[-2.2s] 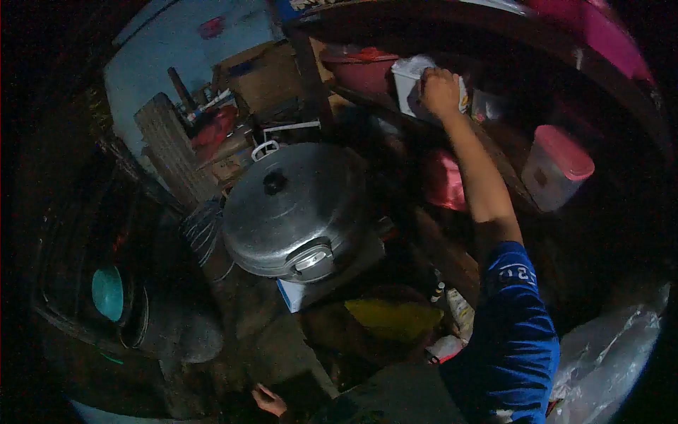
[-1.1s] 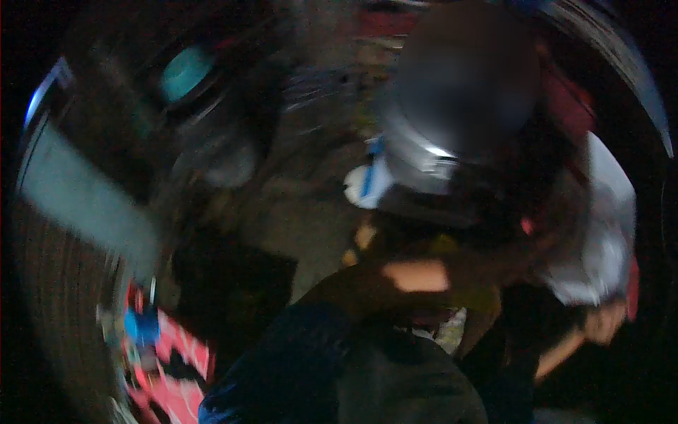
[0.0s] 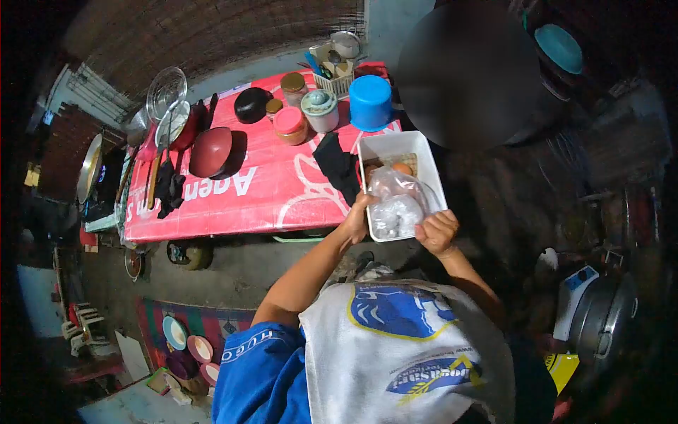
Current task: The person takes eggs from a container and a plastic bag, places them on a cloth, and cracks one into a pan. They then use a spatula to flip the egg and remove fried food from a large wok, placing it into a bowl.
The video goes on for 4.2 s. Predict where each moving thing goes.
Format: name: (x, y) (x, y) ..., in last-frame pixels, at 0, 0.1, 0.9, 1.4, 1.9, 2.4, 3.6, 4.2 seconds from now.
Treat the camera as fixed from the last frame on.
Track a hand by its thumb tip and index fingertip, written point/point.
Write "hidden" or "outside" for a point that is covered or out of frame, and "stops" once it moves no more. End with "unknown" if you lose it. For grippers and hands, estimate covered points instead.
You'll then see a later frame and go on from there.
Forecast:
white rectangular plastic container: (400, 182) (391, 177) (376, 164) stops
clear plastic bag with contents: (396, 201) (387, 197) (371, 178) (381, 166) (281, 129) (281, 167) (292, 175) (287, 172)
left hand: (374, 198)/(388, 193) (365, 191)/(374, 184) (359, 188)/(351, 178) (359, 132)/(354, 133) (245, 109)/(250, 120) (250, 158)/(257, 165) (281, 192)/(275, 174) (296, 153)/(297, 149)
right hand: (416, 222)/(428, 230) (406, 216)/(417, 222) (380, 196)/(377, 171) (396, 148)/(383, 136) (293, 107)/(275, 107) (281, 151)/(272, 151) (377, 150)/(376, 150) (371, 164)/(363, 154)

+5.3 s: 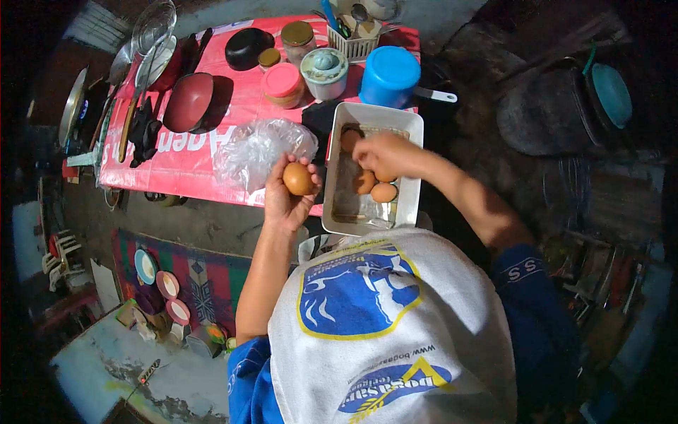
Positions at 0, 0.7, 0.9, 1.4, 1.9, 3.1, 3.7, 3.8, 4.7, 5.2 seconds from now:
brown egg: (298, 178) (310, 196) (330, 209) (279, 211) (271, 211) (276, 230) (278, 235) (278, 237) (280, 238) (275, 234)
brown egg: hidden (358, 160) (345, 168) (281, 176) (268, 177) (272, 198) (273, 204) stops
brown egg: hidden hidden (385, 147) (385, 147) (372, 141) hidden (375, 165) (380, 163) (383, 159) (386, 156)
left hand: (284, 155)/(296, 158) (293, 163)/(315, 157) (325, 169)/(345, 169) (258, 172)/(282, 155) (244, 174)/(270, 154) (251, 194)/(273, 174) (256, 199)/(275, 180) stops
right hand: (358, 164)/(353, 157) (353, 144)/(341, 153) (342, 179)/(334, 160) (396, 135)/(388, 133) (376, 144)/(367, 139) (385, 153)/(380, 145) (367, 162)/(367, 164) (367, 156)/(370, 160) (355, 142)/(357, 138) (372, 133)/(344, 131)

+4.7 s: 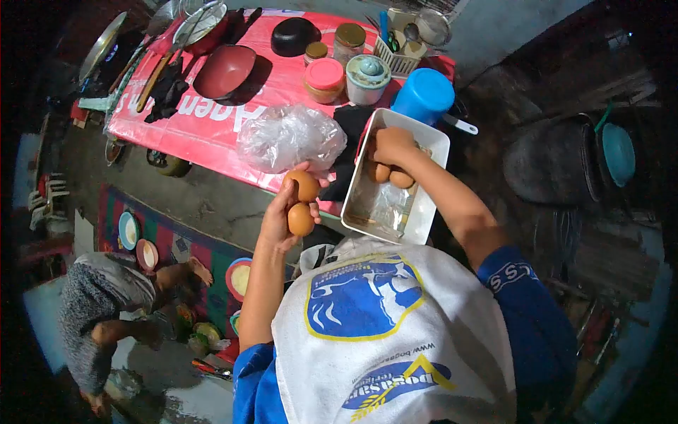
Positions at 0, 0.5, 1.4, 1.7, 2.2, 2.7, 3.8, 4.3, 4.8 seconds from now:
brown egg: (301, 219) (297, 215) (209, 215) (129, 229) (109, 163) (132, 111) hidden hidden hidden
brown egg: (303, 185) (300, 181) (207, 185) (126, 206) (108, 149) hidden (114, 102) (121, 98) (128, 95)
brown egg: (418, 165) (423, 162) (303, 171) (149, 196) (133, 169) (147, 133) hidden hidden hidden
brown egg: (388, 145) (396, 144) (289, 125) (143, 175) (127, 158) (149, 117) (127, 114) (131, 102) (136, 91)
black cloth: (167, 90) (167, 90) (167, 90) (167, 90) (167, 90) (167, 90) (133, 92) (140, 96) (145, 95)
left hand: (286, 176)/(308, 164) (284, 174)/(305, 159) (192, 178)/(215, 166) (115, 204)/(129, 192) (103, 145)/(112, 146) (138, 92)/(138, 99) (116, 98)/(118, 103) (138, 92)/(138, 86) (125, 100)/(124, 88)
right hand: (384, 149)/(384, 146) (413, 140)/(385, 132) (301, 117)/(289, 98) (141, 168)/(149, 157) (123, 162)/(132, 154) (145, 120)/(159, 104) (123, 115)/(133, 111) (136, 88)/(140, 83) (138, 99)/(139, 89)

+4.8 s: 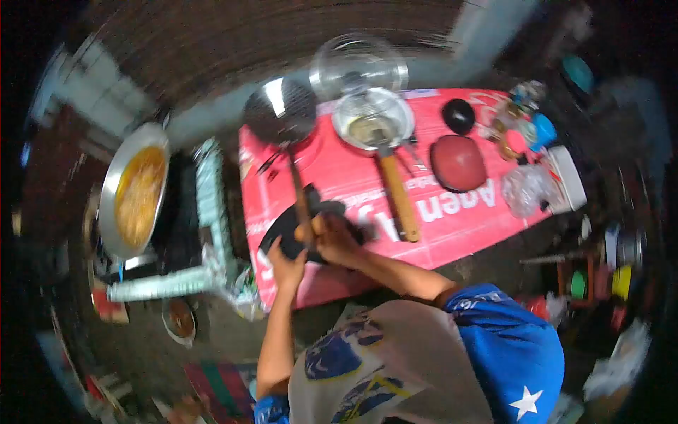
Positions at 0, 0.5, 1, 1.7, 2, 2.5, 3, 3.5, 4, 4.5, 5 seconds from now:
brown egg: hidden (213, 261) (210, 248) (230, 402) outside outside (327, 322) (460, 202) (457, 307) (387, 359) outside
brown egg: (289, 244) (303, 233) stops
brown egg: (304, 232) (321, 226) stops
left hand: (303, 252)/(278, 237) (191, 250)/(200, 245) (189, 255)/(202, 219) (226, 412)/(213, 393) outside outside/(176, 411) (333, 359)/(293, 277) (488, 217)/(443, 163) (484, 341)/(436, 266) (397, 401)/(361, 325) outside
right hand: (321, 240)/(312, 227) (420, 259)/(409, 250) (493, 200)/(493, 194) (420, 159)/(413, 144) (406, 183)/(402, 161) (529, 178)/(542, 159) (517, 189)/(526, 179) (511, 205)/(519, 191) (489, 174)/(486, 170) (483, 195)/(476, 193) (486, 174)/(479, 167)

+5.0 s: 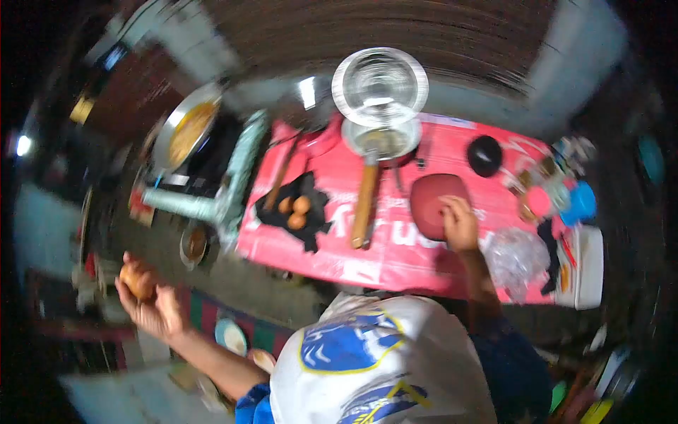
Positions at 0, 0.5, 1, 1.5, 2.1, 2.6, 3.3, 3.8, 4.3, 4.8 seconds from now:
brown egg: (138, 280) (135, 364) (134, 379) (120, 351) (106, 313) (108, 257) (134, 222) (140, 217) (134, 222) (109, 238)
long metal spatula: (390, 148) (390, 148) (390, 148) (390, 148) (390, 148) (390, 148) (390, 148) (383, 127) (403, 117) (177, 128)
left hand: (119, 282)/(123, 255) (125, 368)/(125, 362) (127, 382)/(128, 378) (114, 355)/(114, 351) (101, 315)/(102, 312) (104, 254)/(105, 252) (128, 216)/(130, 212) (135, 210)/(138, 206) (130, 215)/(133, 214) (104, 233)/(107, 230)
right hand: (449, 211)/(442, 200) (246, 302)/(239, 296) (237, 334)/(237, 330) (198, 301)/(198, 296) (160, 290)/(163, 285) (169, 275)/(174, 268) (319, 209)/(321, 204) (392, 180)/(403, 171) (388, 189)/(401, 179) (155, 139)/(159, 130)

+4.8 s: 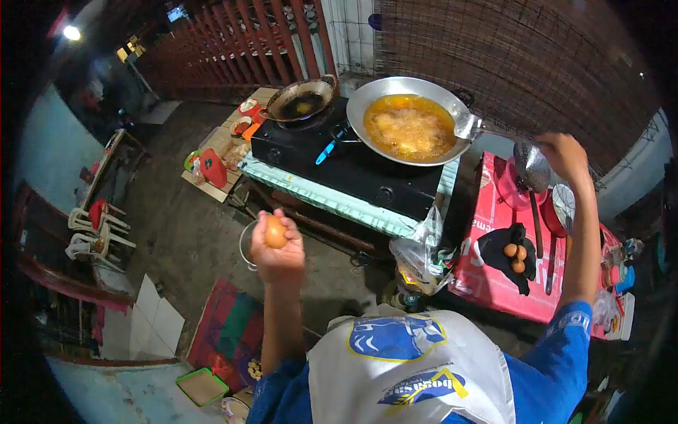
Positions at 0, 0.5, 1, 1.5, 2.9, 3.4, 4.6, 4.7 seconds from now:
brown egg: (273, 231) (231, 241) (247, 242) (250, 254) (258, 259) (257, 256) (247, 267) (247, 267)
long metal spatula: (496, 132) (463, 141) (449, 147) (446, 142) (478, 144) (468, 134) (430, 152) (428, 151)
left hand: (261, 216)/(265, 211) (217, 231)/(223, 225) (233, 231)/(237, 224) (235, 243)/(238, 235) (241, 248)/(244, 238) (241, 245)/(246, 236) (231, 255)/(236, 249) (231, 256)/(236, 251)
right hand: (544, 149)/(542, 141) (493, 131)/(494, 130) (470, 160)/(471, 159) (465, 155)/(465, 152) (510, 170)/(505, 177) (496, 115)/(495, 107) (460, 176)/(460, 167) (460, 179)/(460, 169)

